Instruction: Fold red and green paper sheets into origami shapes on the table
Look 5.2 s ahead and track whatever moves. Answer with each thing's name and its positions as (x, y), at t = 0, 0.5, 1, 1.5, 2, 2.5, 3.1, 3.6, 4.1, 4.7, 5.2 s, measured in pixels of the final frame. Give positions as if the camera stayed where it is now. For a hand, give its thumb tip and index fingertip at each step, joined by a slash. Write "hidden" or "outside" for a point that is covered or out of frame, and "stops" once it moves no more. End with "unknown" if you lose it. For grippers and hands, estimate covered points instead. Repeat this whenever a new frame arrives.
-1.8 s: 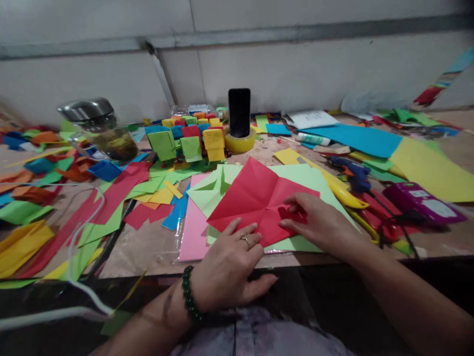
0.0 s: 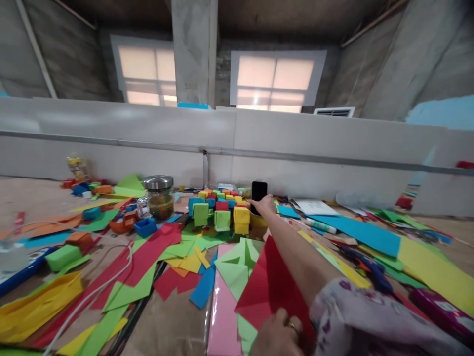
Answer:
red origami paper: (273, 292) (284, 294) (297, 294) (300, 298) (310, 300) (320, 309) (323, 309) (312, 316) (296, 289) (285, 280) (286, 280)
left hand: (303, 348)/(298, 341) (303, 346)/(298, 339) outside/(307, 350) outside/(315, 343) (318, 354)/(294, 318) outside outside (280, 340)/(292, 325) outside/(278, 326) outside/(276, 319) outside/(276, 325)
right hand: (258, 200)/(264, 199) (260, 201)/(264, 199) (315, 328)/(311, 341) outside/(343, 353) outside/(352, 341) outside outside outside (317, 348)/(312, 350) (290, 297)/(305, 308) (293, 300)/(303, 310)

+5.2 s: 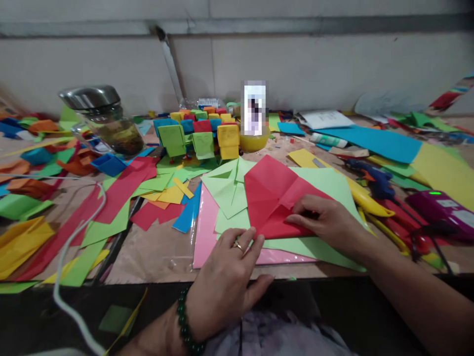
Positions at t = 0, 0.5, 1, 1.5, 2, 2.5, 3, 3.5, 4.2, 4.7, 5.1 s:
red origami paper: (280, 200) (279, 200) (279, 200) (279, 199) (278, 201) (281, 200) (285, 201) (288, 205) (291, 207) (306, 209) (308, 223)
left hand: (270, 274)/(265, 237) (269, 274)/(265, 240) (269, 275)/(265, 241) (269, 273)/(266, 242) (273, 278)/(268, 240) (274, 276)/(270, 242) (271, 276)/(269, 245) (276, 277)/(272, 250) (275, 284)/(273, 251) (269, 257)/(266, 229) (295, 278)/(281, 246)
right hand: (285, 217)/(295, 222) (286, 218)/(294, 222) (285, 218)/(294, 221) (284, 216)/(294, 220) (282, 217)/(295, 221) (284, 227)/(278, 220) (293, 249)/(279, 241) (355, 237)/(333, 238) (313, 254)/(287, 244) (360, 223)/(347, 225) (307, 261)/(292, 256)

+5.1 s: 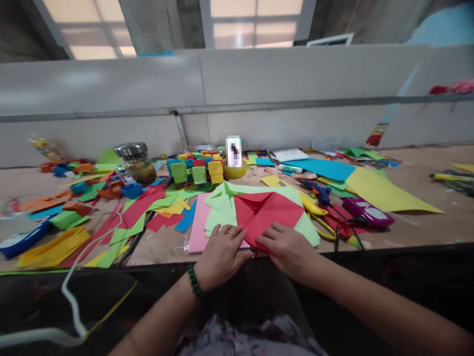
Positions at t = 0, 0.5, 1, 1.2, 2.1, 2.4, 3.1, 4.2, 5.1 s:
red origami paper: (265, 218) (261, 212) (259, 211) (259, 211) (258, 210) (260, 209) (265, 213) (273, 213) (268, 232)
left hand: (255, 251)/(250, 236) (248, 258)/(247, 227) (247, 261)/(247, 231) (247, 261)/(246, 231) (247, 261)/(247, 234) (245, 258)/(248, 233) (247, 260)/(248, 235) (254, 253)/(248, 225) (266, 260)/(262, 236)
right hand: (268, 245)/(259, 244) (269, 224)/(280, 230) (267, 222)/(278, 227) (267, 221)/(278, 227) (268, 221)/(273, 223) (251, 240)/(245, 237) (302, 239)/(284, 237) (299, 229)/(293, 232) (272, 229)/(270, 221)

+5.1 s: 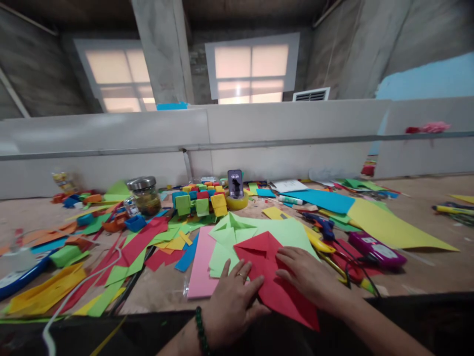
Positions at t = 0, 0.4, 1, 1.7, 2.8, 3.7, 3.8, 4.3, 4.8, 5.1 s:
red origami paper: (273, 273) (264, 256) (265, 258) (258, 252) (255, 249) stops
left hand: (272, 309)/(266, 278) (267, 291)/(257, 267) (264, 313)/(259, 281) (261, 318)/(257, 285) (258, 314)/(260, 286) (263, 311)/(262, 290) (265, 311)/(262, 294) (270, 313)/(265, 295) (270, 316)/(265, 298) (268, 313)/(262, 299)
right hand: (277, 270)/(274, 259) (297, 304)/(275, 284) (297, 286)/(288, 291) (274, 257)/(282, 262) (268, 254)/(280, 261) (268, 253)/(277, 256) (267, 255)/(271, 252) (269, 307)/(261, 281) (271, 282)/(268, 276) (284, 272)/(277, 269)

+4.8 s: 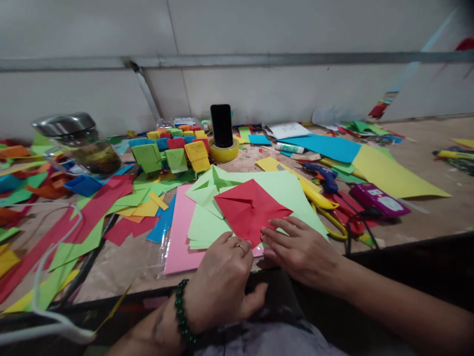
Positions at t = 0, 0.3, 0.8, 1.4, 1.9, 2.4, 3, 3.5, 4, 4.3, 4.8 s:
red origami paper: (252, 209) (252, 210) (255, 213) (255, 208) (257, 211) (294, 186) (241, 182) (251, 179) (285, 184) (272, 202) (247, 211)
folded light green origami: (211, 187) (211, 187) (211, 187) (211, 187) (211, 187) (226, 191) (225, 203) hidden hidden hidden hidden
flat light green paper sheets: (280, 196) (280, 196) (280, 196) (280, 196) (280, 196) (280, 196) (280, 196) (280, 196) (256, 209) (243, 210) (236, 201)
left hand: (265, 285)/(258, 263) (263, 282)/(256, 265) (261, 273)/(252, 267) (279, 283)/(264, 261) (277, 293)/(266, 248) (209, 186)/(205, 186) (221, 190)/(220, 189) (241, 179)/(237, 174) (222, 201)/(208, 195) (224, 186)/(214, 187) (197, 208)/(188, 193)
right hand: (267, 248)/(262, 240) (283, 236)/(273, 230) (304, 223)/(295, 220) (279, 214)/(291, 206) (287, 205)/(295, 213) (314, 201)/(306, 193) (252, 179)/(252, 178) unknown

